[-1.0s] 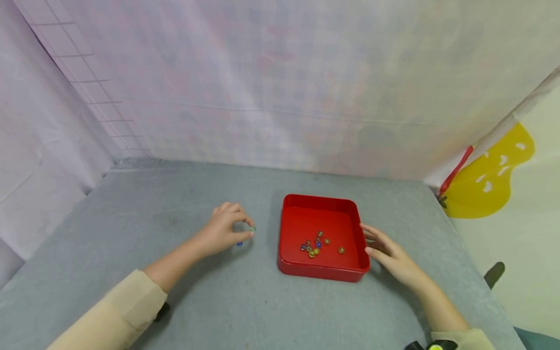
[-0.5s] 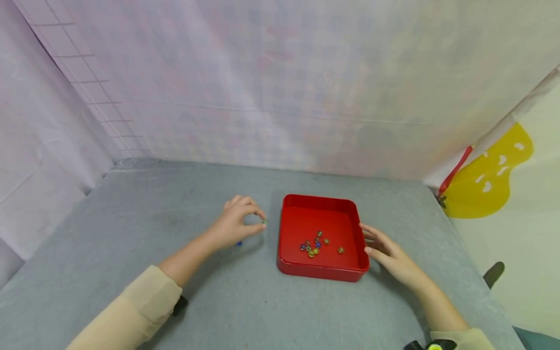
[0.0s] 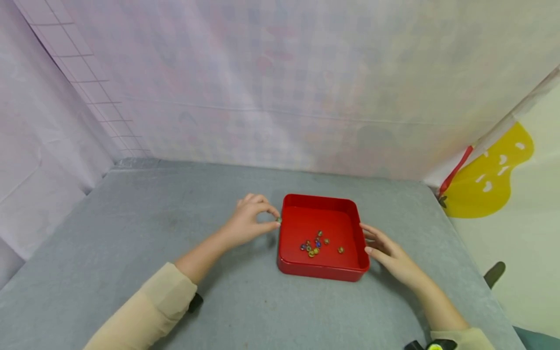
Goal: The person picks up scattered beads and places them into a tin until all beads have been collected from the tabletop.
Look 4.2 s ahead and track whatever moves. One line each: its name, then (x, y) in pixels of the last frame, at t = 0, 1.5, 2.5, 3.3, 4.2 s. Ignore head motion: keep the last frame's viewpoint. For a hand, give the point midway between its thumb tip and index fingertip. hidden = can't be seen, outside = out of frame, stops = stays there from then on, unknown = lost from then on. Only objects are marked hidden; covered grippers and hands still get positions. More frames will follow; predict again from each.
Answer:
small green bead: (279, 220) (299, 226) (301, 230) (311, 237) (311, 237)
left hand: (288, 221) (308, 227) (309, 231) (309, 230) (297, 218)

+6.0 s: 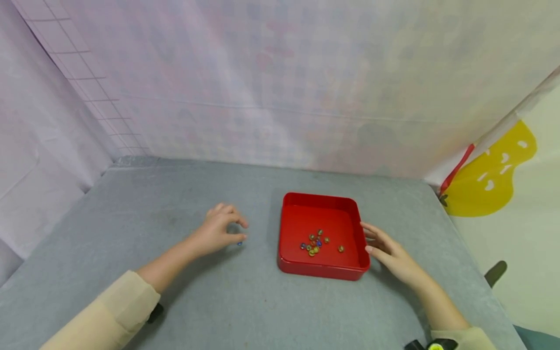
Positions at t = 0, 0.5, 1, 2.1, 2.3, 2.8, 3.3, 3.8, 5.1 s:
small blue bead: (240, 243) (240, 243) (240, 243) (239, 240) (239, 239) (242, 237) (246, 233) (254, 227) (284, 216)
left hand: (255, 232) (254, 236) (250, 236) (249, 242) (250, 242) (253, 240) (256, 235) (264, 229) (293, 218)

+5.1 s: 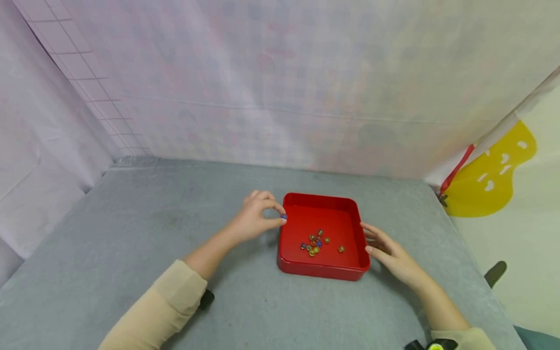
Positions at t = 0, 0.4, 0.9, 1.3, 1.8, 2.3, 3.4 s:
small blue bead: (284, 216) (291, 217) (298, 218) (300, 221) (299, 224) (299, 225) (306, 238)
left hand: (293, 218) (300, 218) (306, 218) (308, 222) stops

